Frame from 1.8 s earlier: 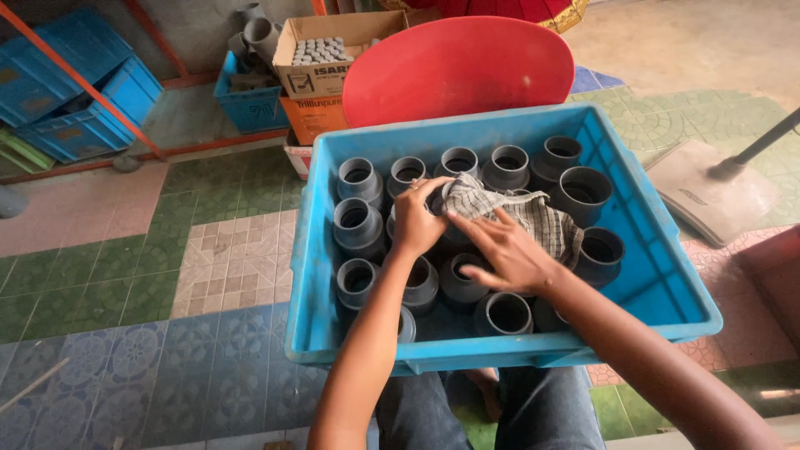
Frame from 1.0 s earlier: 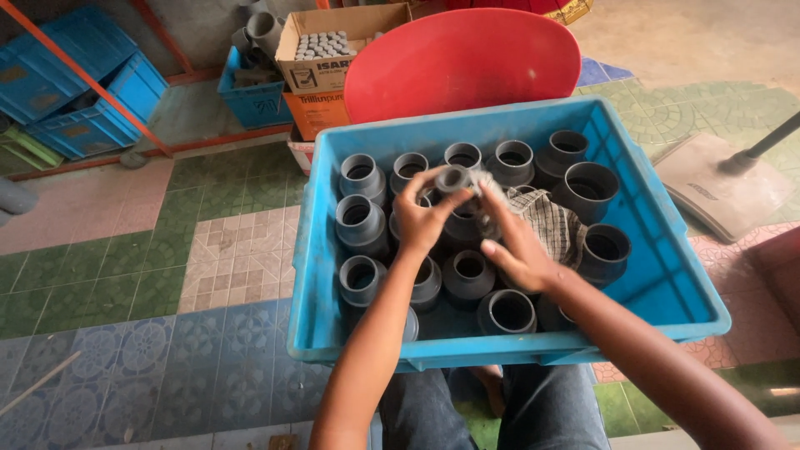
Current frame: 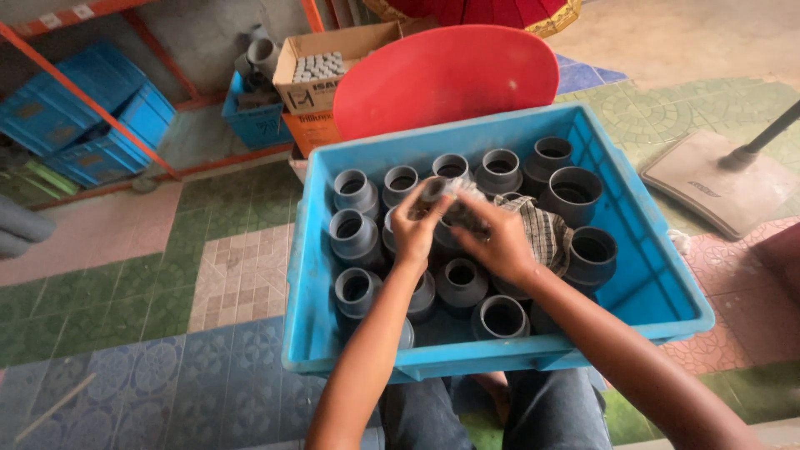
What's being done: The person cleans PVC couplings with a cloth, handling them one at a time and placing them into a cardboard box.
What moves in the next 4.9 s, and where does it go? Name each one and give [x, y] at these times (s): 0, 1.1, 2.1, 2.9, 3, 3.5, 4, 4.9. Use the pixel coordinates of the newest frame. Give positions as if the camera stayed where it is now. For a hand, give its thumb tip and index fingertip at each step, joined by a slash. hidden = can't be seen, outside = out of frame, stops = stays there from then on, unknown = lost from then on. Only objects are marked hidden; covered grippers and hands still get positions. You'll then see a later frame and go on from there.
checked cleaning cloth: [535, 230] [538, 231] [536, 234] [516, 229] [520, 230] [518, 227] [523, 229] [517, 205]
small gray PVC coupling: [436, 193] [454, 197] [454, 196] [430, 189] [437, 193] [425, 185] [441, 193] [464, 146]
left hand: [453, 195]/[433, 175] [455, 202]/[444, 178] [472, 208]/[452, 175] [449, 191]/[432, 176] [452, 195]/[440, 174] [443, 188]/[430, 180] [455, 200]/[445, 192] [480, 142]/[475, 137]
right hand: [453, 230]/[456, 192] [454, 217]/[467, 184] [454, 217]/[464, 187] [443, 239]/[451, 187] [447, 227]/[453, 180] [442, 238]/[446, 186] [455, 230]/[461, 180] [471, 204]/[484, 150]

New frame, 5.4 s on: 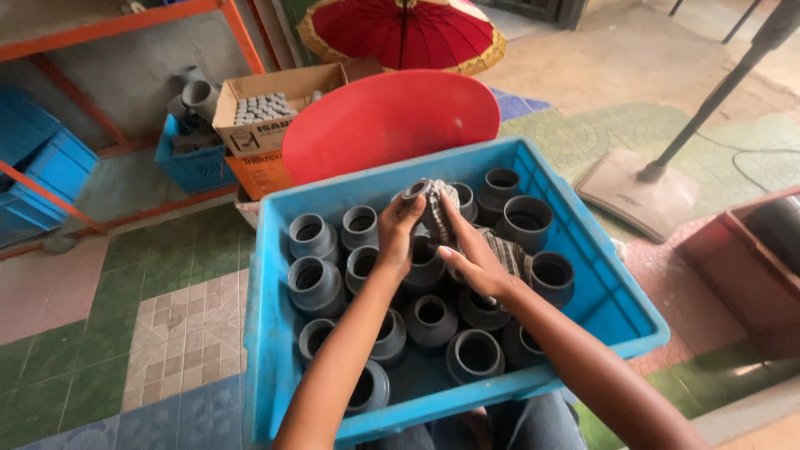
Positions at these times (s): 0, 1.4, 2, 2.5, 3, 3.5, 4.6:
checked cleaning cloth: [494, 245] [499, 248] [499, 247] [500, 250] [506, 263] [501, 267] [499, 260]
small gray PVC coupling: [416, 194] [299, 212] [355, 144] [400, 187] [429, 207] [404, 238] [381, 262]
left hand: [429, 190]/[424, 182] [270, 207]/[289, 195] [324, 139]/[348, 122] [375, 188]/[394, 175] [449, 209]/[435, 196] [427, 255]/[408, 234] [426, 267]/[406, 242]
right hand: [438, 250]/[441, 194] [438, 248]/[448, 190] [433, 259]/[443, 195] [436, 253]/[450, 190] [446, 259]/[452, 200] [433, 278]/[427, 224] [432, 288]/[414, 232]

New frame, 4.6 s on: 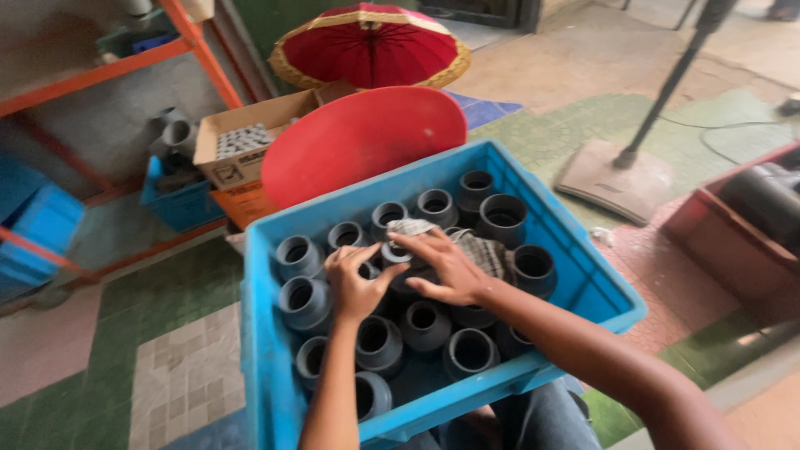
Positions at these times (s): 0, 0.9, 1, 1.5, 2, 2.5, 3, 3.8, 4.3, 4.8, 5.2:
checked cleaning cloth: [472, 252] [464, 276] [464, 275] [459, 294] stops
small gray PVC coupling: [362, 269] [358, 236] [352, 236] [430, 184] hidden hidden hidden hidden hidden hidden hidden
left hand: [405, 268]/[384, 247] [365, 242]/[347, 232] [360, 239]/[343, 231] [415, 167]/[423, 173] [421, 168]/[428, 188] [388, 208]/[351, 212] outside outside outside outside outside
right hand: [408, 285]/[387, 235] [397, 319]/[396, 334] [407, 342]/[414, 341] [430, 157]/[432, 166] [436, 167]/[439, 177] [389, 208]/[384, 185] [201, 447]/[164, 382] outside outside outside outside

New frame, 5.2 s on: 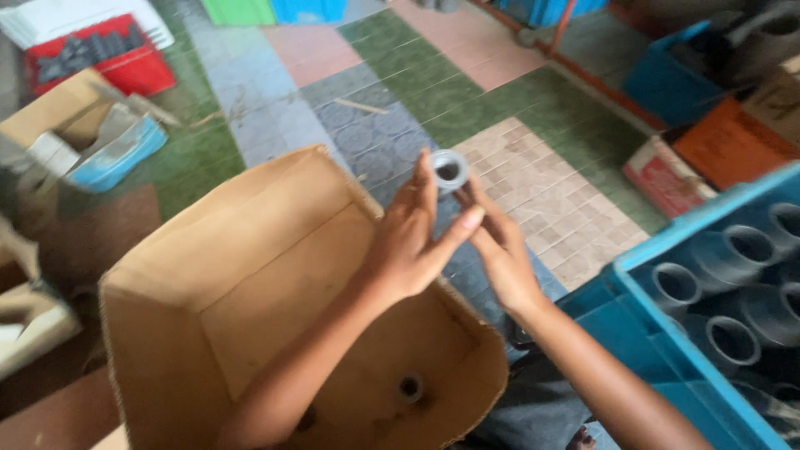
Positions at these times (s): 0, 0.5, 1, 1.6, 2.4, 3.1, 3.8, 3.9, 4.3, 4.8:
small gray PVC coupling: [446, 172] [788, 219] outside outside outside outside outside outside outside outside
left hand: [483, 218]/[424, 156] outside/[777, 190] outside outside outside outside outside outside outside outside
right hand: [462, 217]/[465, 175] [768, 269]/outside outside outside outside outside outside outside outside outside

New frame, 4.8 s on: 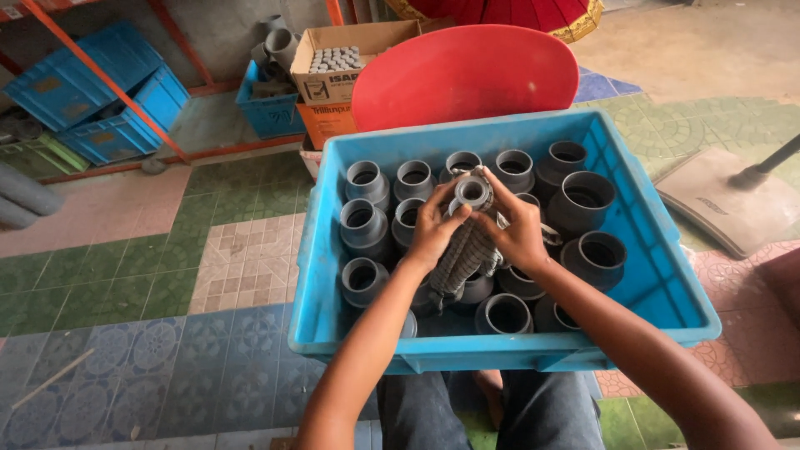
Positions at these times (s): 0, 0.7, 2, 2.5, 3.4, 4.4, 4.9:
small gray PVC coupling: [471, 194] [452, 185] [467, 202] [448, 191] [472, 192] [443, 187] [471, 193]
left hand: [478, 206]/[467, 174] [464, 191]/[442, 171] [474, 207]/[468, 183] [468, 197]/[449, 178] [475, 200]/[466, 173] [456, 188]/[441, 173] [486, 203]/[463, 178]
right hand: [467, 216]/[480, 167] [467, 230]/[475, 175] [462, 226]/[465, 199] [470, 220]/[471, 172] [466, 218]/[479, 177] [459, 246]/[458, 187] [465, 217]/[477, 177]

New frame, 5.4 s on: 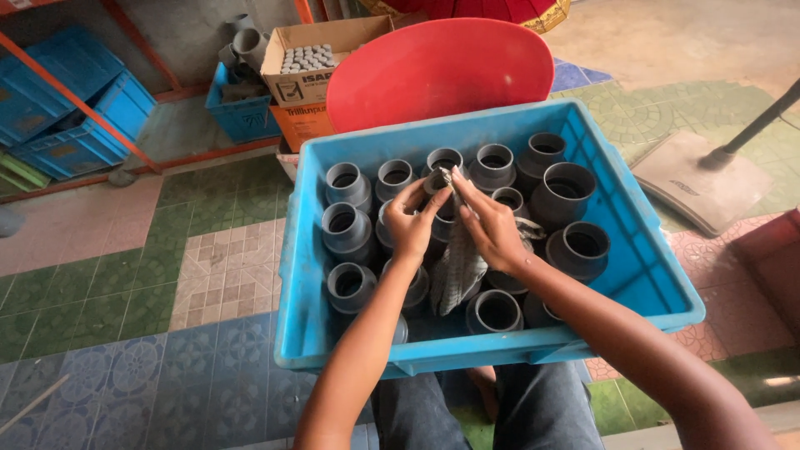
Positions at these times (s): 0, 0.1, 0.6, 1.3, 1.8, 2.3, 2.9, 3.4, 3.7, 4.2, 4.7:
checked cleaning cloth: [460, 260] [456, 259] [461, 262] [456, 248] [460, 268] [478, 281] [479, 269] stops
small gray PVC coupling: [438, 185] [438, 185] [449, 192] [433, 185] [448, 192] [425, 190] [450, 136] [444, 146] [445, 155] hidden hidden
left hand: [452, 189]/[432, 178] [453, 191]/[433, 178] [456, 194]/[445, 177] [450, 193]/[436, 178] [469, 204]/[446, 182] [445, 191]/[422, 174] [446, 111]/[438, 119] [438, 116]/[439, 126] [436, 128]/[438, 147] [442, 127]/[441, 144] [435, 140]/[400, 145]
right hand: [464, 207]/[451, 176] [461, 210]/[451, 174] [453, 215]/[459, 177] [448, 251]/[448, 185] [446, 231]/[463, 173] [459, 269]/[456, 272] [455, 114]/[448, 114] [444, 124]/[443, 134] [448, 125]/[453, 152] [447, 134]/[450, 150] [421, 151]/[419, 131]

